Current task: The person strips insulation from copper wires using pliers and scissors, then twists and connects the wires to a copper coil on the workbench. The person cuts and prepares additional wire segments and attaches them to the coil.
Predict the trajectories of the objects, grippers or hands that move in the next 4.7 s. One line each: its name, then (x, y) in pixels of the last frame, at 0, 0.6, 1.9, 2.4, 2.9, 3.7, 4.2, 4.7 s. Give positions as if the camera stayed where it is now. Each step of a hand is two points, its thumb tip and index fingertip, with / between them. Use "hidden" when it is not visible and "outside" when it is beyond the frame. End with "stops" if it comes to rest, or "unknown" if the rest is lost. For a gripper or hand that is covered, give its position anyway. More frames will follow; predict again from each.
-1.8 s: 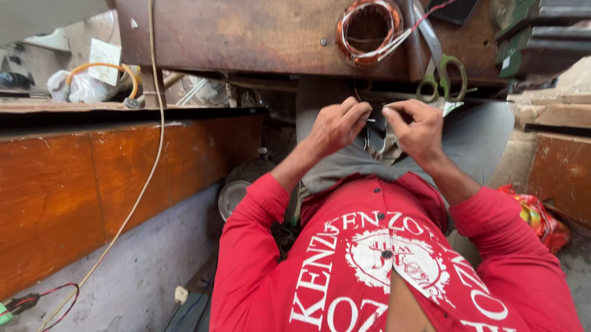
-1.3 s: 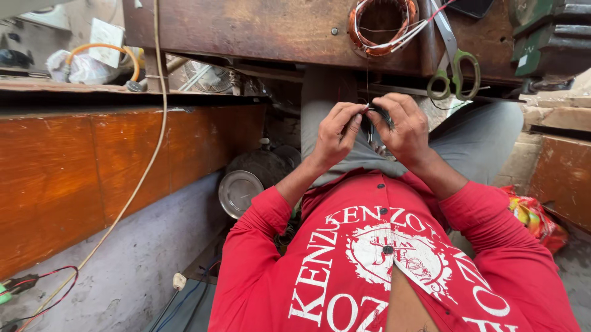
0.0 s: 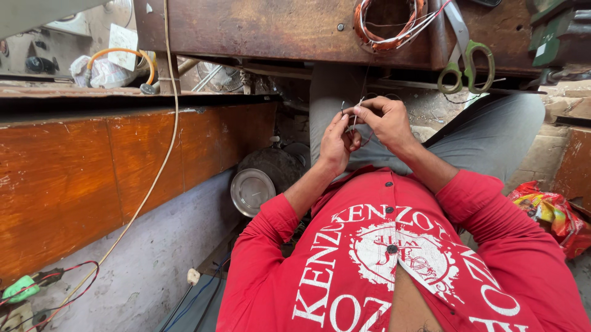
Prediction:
red-black lead wire with white sleeves: (354, 120) (354, 113) (379, 79) stops
left hand: (344, 117)/(357, 110) (340, 116)/(350, 106) (374, 80)/(379, 61) (366, 79)/(377, 64) (371, 73)/(373, 65) (369, 69)/(368, 67) (372, 70)/(373, 66) (373, 74)/(377, 64)
right hand: (357, 110)/(355, 108) (375, 80)/(378, 67) (382, 76)/(387, 63) (384, 80)/(387, 74) (377, 76)/(385, 62) (378, 80)/(389, 61) (380, 77)/(384, 69) (385, 65)/(385, 66)

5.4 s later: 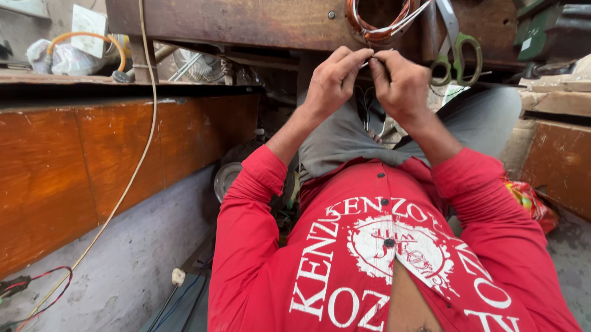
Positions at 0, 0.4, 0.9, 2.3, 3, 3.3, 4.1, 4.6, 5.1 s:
left hand: (358, 69)/(370, 52) (359, 66)/(369, 51) (357, 64)/(367, 49) (367, 62)/(372, 48) (373, 66)/(374, 50) (369, 66)/(371, 51) stops
right hand: (382, 57)/(382, 60) (374, 60)/(372, 64) (376, 57)/(382, 54) (376, 68)/(379, 63) (379, 58)/(380, 56) (393, 50)/(395, 48) (375, 65)/(379, 62) (375, 59)/(376, 54) (372, 62)/(374, 55)

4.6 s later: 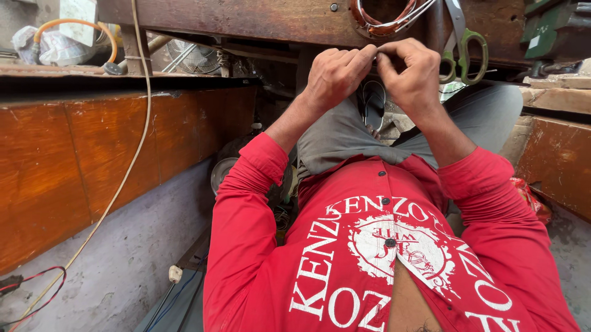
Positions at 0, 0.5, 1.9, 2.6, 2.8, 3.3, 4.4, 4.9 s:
red-black lead wire with white sleeves: (375, 59) (369, 59) (380, 58) (380, 57) (380, 59) (370, 68) (360, 78) (353, 86)
left hand: (369, 61)/(372, 45) (369, 62)/(372, 39) (376, 64)/(379, 45) (374, 64)/(379, 43) (372, 60)/(378, 41) (365, 71)/(362, 55) (354, 80)/(347, 50) (351, 95)/(353, 80)
right hand: (379, 54)/(380, 48) (376, 56)/(377, 49) (387, 54)/(393, 57) (385, 54)/(390, 54) (388, 53)/(391, 54) (378, 59)/(392, 35) (371, 56)/(370, 64) (356, 66)/(366, 50)

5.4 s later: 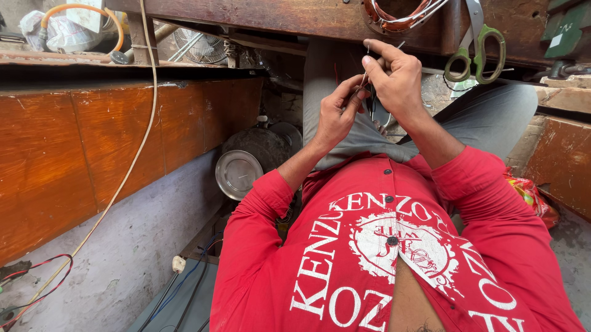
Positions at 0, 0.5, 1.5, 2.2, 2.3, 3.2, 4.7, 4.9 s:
red-black lead wire with white sleeves: (363, 84) (361, 89) (364, 83) (353, 69) (353, 68) (356, 61) outside outside
left hand: (363, 94)/(364, 74) (363, 96)/(351, 67) (363, 94)/(354, 71) (346, 72)/(350, 68) (346, 69)/(350, 66) (349, 65)/(354, 62) outside outside
right hand: (366, 59)/(368, 43) (363, 67)/(360, 68) (378, 47)/(375, 48) (387, 52)/(388, 60) (384, 53)/(384, 61) (368, 55)/(366, 55) outside (376, 0)/outside

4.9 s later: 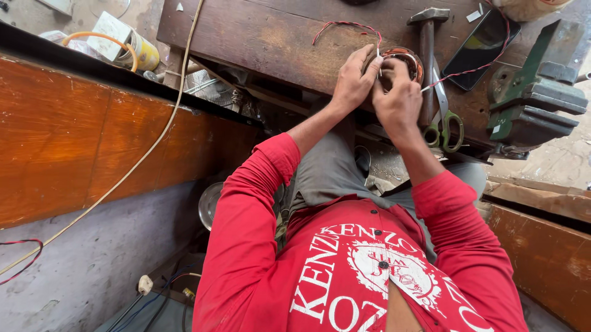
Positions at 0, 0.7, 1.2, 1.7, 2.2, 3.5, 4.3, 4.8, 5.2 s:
copper wire coil: (401, 67) (387, 69) (385, 70) (389, 70) (389, 69) (394, 70) (394, 67) (394, 69) (388, 70)
red-black lead wire with white sleeves: (379, 42) (379, 47) (375, 51) (381, 54) (381, 54) (393, 48) (403, 39) (396, 47) (387, 50)
left hand: (378, 58)/(369, 43) (378, 64)/(371, 49) (370, 66)/(363, 56) (369, 68)/(368, 61) (368, 62)/(367, 61) (378, 60)/(378, 49) stops
right hand: (379, 73)/(387, 59) (385, 53)/(372, 37) (384, 53)/(383, 42) (388, 45)/(392, 42) (390, 52)/(389, 44) (399, 54)/(400, 36) unknown

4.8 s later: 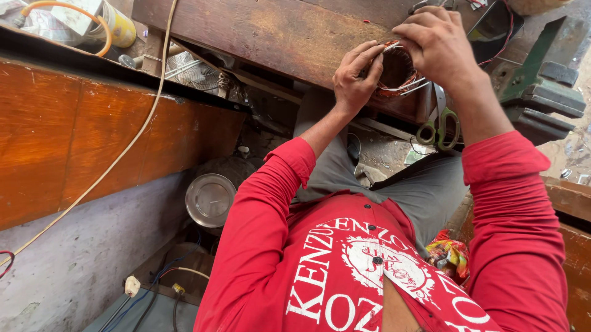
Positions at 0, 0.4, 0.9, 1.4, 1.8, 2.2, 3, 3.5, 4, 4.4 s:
copper wire coil: (395, 69) (391, 70) (394, 69) (393, 70) (392, 71) (392, 72) (388, 66) (391, 64) (394, 60) (396, 57)
red-black lead wire with white sleeves: (395, 44) (386, 47) (387, 49) (387, 50) (385, 52) (395, 45) (378, 40) (372, 43) (370, 38) (372, 36)
left hand: (380, 59)/(380, 46) (379, 59)/(379, 44) (367, 58)/(373, 52) (370, 58)/(374, 53) (371, 55)/(374, 46) (387, 53)/(390, 37) (371, 51)/(369, 39) (359, 78)/(377, 50) (365, 93)/(379, 75) (369, 90)/(377, 79)
right hand: (408, 44)/(403, 34) (397, 46)/(394, 41) (399, 48)/(397, 41) (399, 48)/(395, 43) (398, 50)/(396, 44) (402, 57)/(404, 42) (377, 96)/(378, 78) (368, 102)/(382, 77) (372, 88)/(380, 78) (374, 85)/(380, 80)

